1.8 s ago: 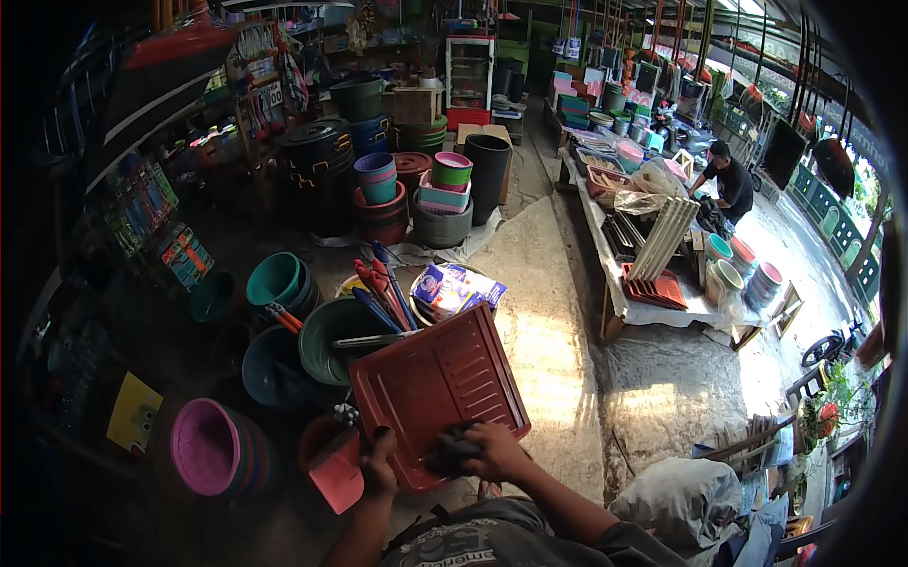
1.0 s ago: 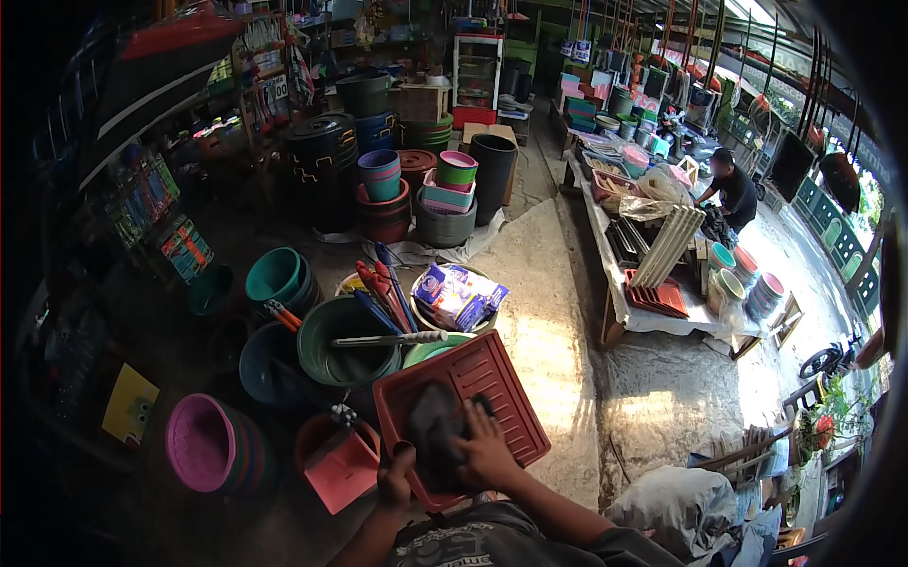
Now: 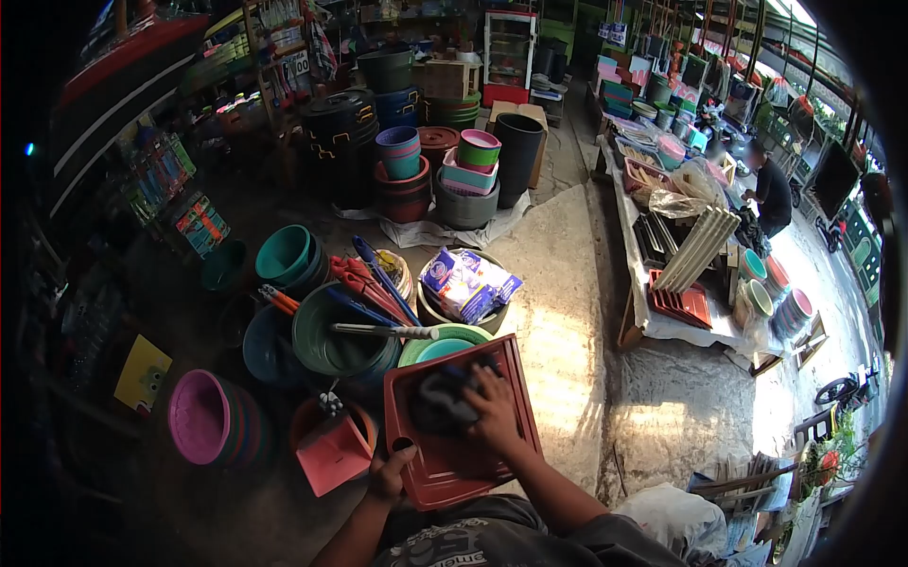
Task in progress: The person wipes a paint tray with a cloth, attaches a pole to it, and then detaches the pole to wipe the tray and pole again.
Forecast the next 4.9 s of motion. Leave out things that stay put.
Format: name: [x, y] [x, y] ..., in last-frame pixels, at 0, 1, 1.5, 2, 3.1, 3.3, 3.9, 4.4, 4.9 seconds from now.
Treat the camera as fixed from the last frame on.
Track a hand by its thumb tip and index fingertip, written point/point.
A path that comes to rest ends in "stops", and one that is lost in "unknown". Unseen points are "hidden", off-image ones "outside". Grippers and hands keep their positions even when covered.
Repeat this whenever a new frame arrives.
red-brown plastic tray: [460, 421] [486, 412] [513, 370] [515, 374] [521, 371] [510, 378] [514, 394] [518, 398] [511, 418]
dark gray cloth: [445, 397] [513, 436] [516, 454] [559, 403] [497, 440] [534, 432] [573, 407] [550, 407] [584, 386]
left hand: [407, 452]/[404, 429] [374, 356]/[423, 361] [412, 358]/[447, 347] [422, 382]/[435, 355] [473, 394]/[440, 378] [462, 393]/[436, 376] [444, 397]/[443, 399] [457, 405]/[446, 395] [460, 421]/[444, 401]
right hand: [472, 422]/[468, 393] [527, 471]/[519, 450] [528, 472]/[534, 446] [574, 408]/[587, 398] [501, 454]/[498, 426] [533, 444]/[537, 412] [548, 418]/[559, 392] [506, 429]/[509, 400] [544, 384]/[552, 361]

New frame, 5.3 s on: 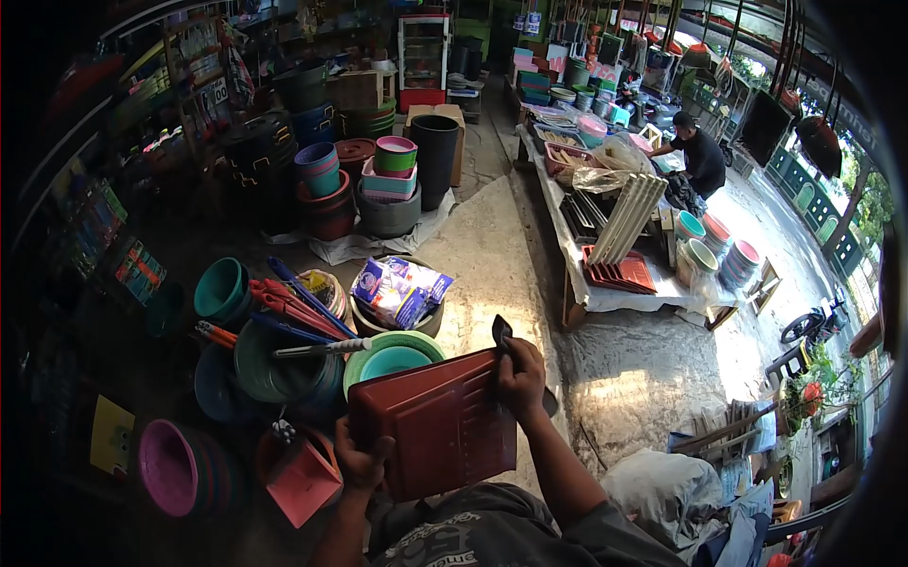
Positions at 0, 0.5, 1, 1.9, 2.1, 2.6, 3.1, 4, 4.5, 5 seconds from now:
red-brown plastic tray: [437, 422] [429, 418] [424, 416] [425, 430] [417, 405] [405, 390] [399, 390] [378, 370] [331, 399] [343, 467]
dark gray cloth: [519, 369] [444, 380] [452, 385] [426, 384] [426, 420] [407, 410] [411, 399] [411, 425] [442, 433] [410, 430]
left hand: [388, 444]/[361, 416] [406, 446]/[371, 415] [416, 455]/[375, 416] [410, 411]/[422, 401] [396, 396]/[408, 384] [389, 394]/[409, 385] [392, 410]/[400, 386] [336, 374]/[353, 363] [291, 408]/[301, 397] [378, 507]/[368, 498]
right hand: [506, 359]/[509, 340] [449, 403]/[454, 367] [449, 405]/[450, 382] [430, 409]/[424, 393] [416, 449]/[408, 428] [411, 434]/[406, 416] [403, 436]/[400, 415] [413, 460]/[406, 441] [446, 448]/[446, 439] [410, 418]/[426, 408]

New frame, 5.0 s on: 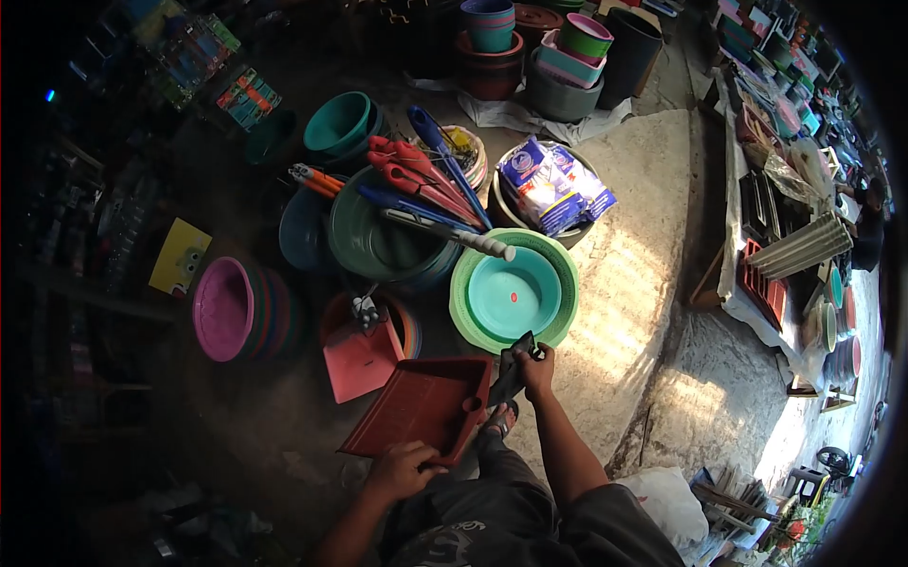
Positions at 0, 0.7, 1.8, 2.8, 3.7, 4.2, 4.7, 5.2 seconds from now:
red-brown plastic tray: [423, 408] [442, 385] [384, 353] [281, 334] [293, 335] [322, 352] [312, 358] [329, 370]
dark gray cloth: [512, 369] [498, 334] [479, 348] [479, 348] [479, 348] [479, 348] [479, 348] hidden
gray plastic pole: [447, 232] [447, 232] [447, 232] [435, 256] [444, 335] [487, 321] [533, 351] [536, 379]
left hand: [442, 471]/[436, 456] [428, 439]/[436, 430] [348, 361]/[358, 351] [252, 350]/[268, 342] [261, 333]/[273, 320] [281, 348]/[299, 325] [261, 341]/[297, 325] [279, 336]/[318, 325]
right hand: [518, 352]/[538, 345] [500, 350]/[508, 346] [413, 393]/[426, 372] [510, 297]/[523, 286] [599, 391]/[587, 351] [387, 348]/[394, 329] [307, 381]/[315, 360] [266, 429]/[252, 402]

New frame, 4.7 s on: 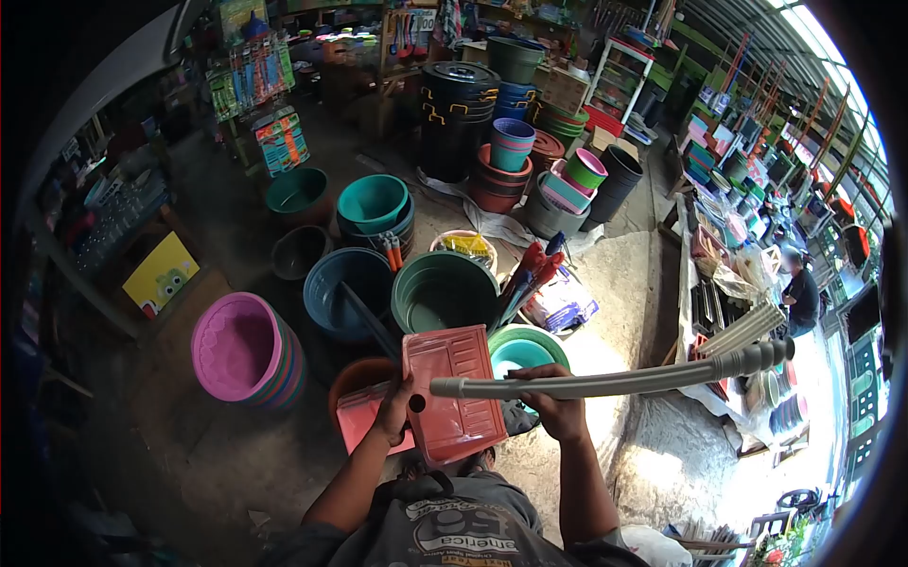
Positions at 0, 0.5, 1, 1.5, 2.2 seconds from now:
red-brown plastic tray: [454, 394] [476, 402] [488, 415] [515, 433] [561, 452]
gray plastic pole: [607, 384] [630, 386] [639, 387] [634, 342] [666, 393]
left hand: [411, 376]/[424, 370] [440, 371]/[452, 369] [455, 383]/[465, 388] [476, 398]/[495, 401] [526, 405]/[529, 415]
right hand: [521, 391]/[524, 377] [528, 416]/[520, 395] [510, 410]/[516, 401] [501, 398]/[512, 396] [581, 408]/[586, 411]

